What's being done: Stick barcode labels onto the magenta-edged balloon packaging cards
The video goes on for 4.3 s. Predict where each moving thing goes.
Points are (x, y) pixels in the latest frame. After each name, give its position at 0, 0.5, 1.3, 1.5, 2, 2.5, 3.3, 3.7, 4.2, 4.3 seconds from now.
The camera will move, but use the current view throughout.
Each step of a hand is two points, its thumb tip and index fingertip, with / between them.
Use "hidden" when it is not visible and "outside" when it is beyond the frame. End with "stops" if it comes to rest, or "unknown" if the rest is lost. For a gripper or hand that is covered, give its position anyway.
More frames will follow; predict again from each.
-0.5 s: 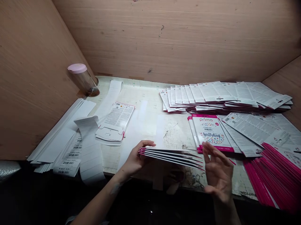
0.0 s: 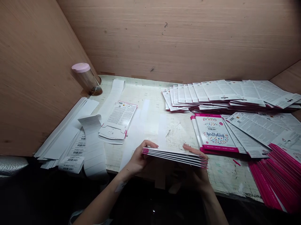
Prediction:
stack of magenta-edged birthday cards: (174, 159) (163, 145) (164, 146) (164, 146) (165, 146) (163, 145) (165, 149) stops
white paper band strip: (162, 133) (162, 133) (161, 175) (162, 178) (162, 180) (166, 158) (159, 157) (158, 158) (161, 154) (161, 153)
small barcode label: hidden hidden hidden hidden hidden hidden hidden (110, 212) outside (135, 213)
left hand: (157, 155)/(155, 150) (153, 142)/(147, 127) (159, 165)/(161, 139) (158, 164)/(160, 135) (159, 162)/(162, 136) (158, 144)/(165, 136) (161, 148)/(164, 133) stops
right hand: (186, 163)/(191, 153) (174, 143)/(180, 137) (162, 121)/(161, 114) (164, 119)/(163, 116) (156, 181)/(156, 168) (165, 143)/(165, 146) (137, 175)/(131, 167) (118, 212)/(112, 214) outside (143, 196)/(144, 195)

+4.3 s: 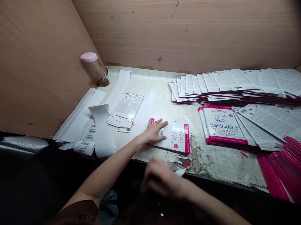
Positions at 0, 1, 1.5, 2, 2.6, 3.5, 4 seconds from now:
stack of magenta-edged birthday cards: (170, 136) (168, 135) (165, 135) (232, 122) (227, 121) stops
white paper band strip: hidden hidden hidden hidden (152, 122) (171, 125) (179, 133)
white paper band strip: hidden hidden hidden hidden (137, 141) (156, 123) (155, 131)
small barcode label: (142, 187) (162, 143) (168, 130) (228, 115) (223, 117) stops
left hand: (166, 138)/(169, 123) (163, 138)/(166, 119) (170, 120)/(165, 117) (229, 126)/(225, 120) (139, 130)/(142, 121) (153, 126)/(150, 123) (155, 125)/(150, 125)
right hand: (149, 175)/(149, 175) (166, 126)/(171, 118) (178, 147)/(186, 136) (230, 157)/(238, 149) (146, 158)/(143, 146) (158, 147)/(159, 134) (173, 166)/(170, 150)

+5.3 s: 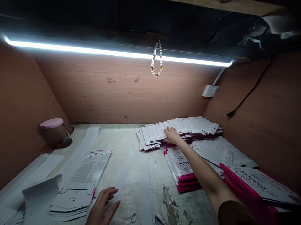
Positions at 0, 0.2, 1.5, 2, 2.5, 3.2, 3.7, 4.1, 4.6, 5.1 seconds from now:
stack of magenta-edged birthday cards: hidden hidden (165, 216) outside outside (146, 192) (148, 196) (147, 193) stops
white paper band strip: (146, 191) (146, 191) (146, 191) (146, 191) (146, 191) (146, 191) (146, 191) (146, 205) outside (146, 220)
left hand: (118, 200)/(118, 192) (118, 199)/(119, 193) outside/(140, 205) outside/(143, 217) outside/(139, 223) (134, 201)/(127, 182) outside/(143, 186) outside/(142, 186) (144, 224)/(146, 179) outside/(148, 180)
right hand: (164, 141)/(165, 131) (166, 139)/(164, 132) outside/(182, 206) outside/(185, 209) outside (154, 188)/(162, 177) (151, 176)/(158, 163) unknown

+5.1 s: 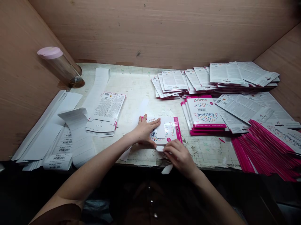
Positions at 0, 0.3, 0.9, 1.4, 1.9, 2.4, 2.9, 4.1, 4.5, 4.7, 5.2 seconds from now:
stack of magenta-edged birthday cards: (160, 131) (159, 131) (159, 131) (162, 132) (161, 132) (159, 131) (159, 131) (177, 123) (213, 111) stops
white paper band strip: (160, 146) (161, 139) (160, 131) (155, 134) (160, 134) (160, 135) (160, 133) hidden hidden hidden hidden
white paper band strip: (142, 108) (142, 108) (142, 108) (142, 108) (142, 108) (142, 108) (142, 108) (142, 108) (142, 108) (142, 108) (143, 139)
small barcode label: hidden hidden hidden hidden (141, 167) (160, 131) hidden (179, 116) (210, 108) stops
left hand: (156, 149)/(161, 122) (156, 150)/(164, 127) (161, 140)/(161, 119) (160, 135)/(160, 121) (160, 138)/(160, 120) (159, 138)/(160, 120) (161, 140)/(160, 119) (171, 114)/(164, 114) (144, 127)/(139, 119) (134, 125)/(130, 118) (134, 131)/(136, 127)
right hand: (165, 151)/(163, 152) (164, 133)/(164, 136) (161, 130)/(163, 131) (138, 154)/(129, 149) (150, 159)/(148, 161) (160, 124)/(162, 127) (159, 126)/(163, 115) (196, 134)/(198, 127) (223, 117)/(221, 113) (204, 116)/(206, 109) (143, 162)/(137, 147)

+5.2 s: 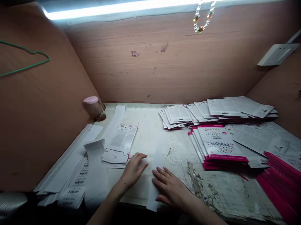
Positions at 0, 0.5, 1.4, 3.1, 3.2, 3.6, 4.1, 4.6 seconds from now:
stack of magenta-edged birthday cards: (178, 114) (177, 113) (196, 176) (193, 185) (193, 184) (165, 163) (164, 166) (163, 166)
white paper band strip: (156, 172) (164, 155) (164, 155) (164, 155) (164, 155) (164, 155) (164, 155) (164, 197)
left hand: (147, 163)/(149, 157) (153, 169)/(156, 163) (174, 182)/(168, 161) (176, 192)/(171, 180) (175, 191)/(172, 180) (155, 164)/(147, 149) (159, 190)/(162, 155) (159, 186)/(161, 150)
right hand: (156, 203)/(150, 182) (175, 126)/(173, 116) (207, 194)/(208, 177) (262, 179)/(221, 159) unknown

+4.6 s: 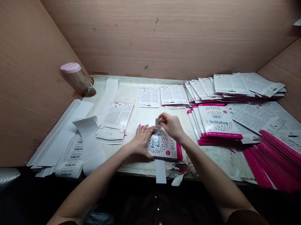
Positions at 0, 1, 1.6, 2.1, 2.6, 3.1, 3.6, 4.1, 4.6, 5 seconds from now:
white paper band strip: (160, 169) (162, 147) (162, 144) (160, 145) (160, 147) (158, 148) stops
left hand: (155, 159)/(158, 128) (156, 161)/(164, 132) (160, 154)/(163, 134) (158, 153)/(161, 135) (159, 153)/(164, 137) (159, 150)/(164, 137) (159, 150)/(165, 137) (159, 151)/(164, 137) (159, 146)/(162, 130) (159, 149)/(162, 130)
right hand: (161, 123)/(158, 122) (161, 139)/(163, 142) (164, 153)/(165, 129) (161, 157)/(161, 136) (158, 142)/(158, 138) (161, 138)/(161, 138) (158, 140)/(160, 143) (158, 140)/(159, 143) (126, 175)/(121, 169) outside

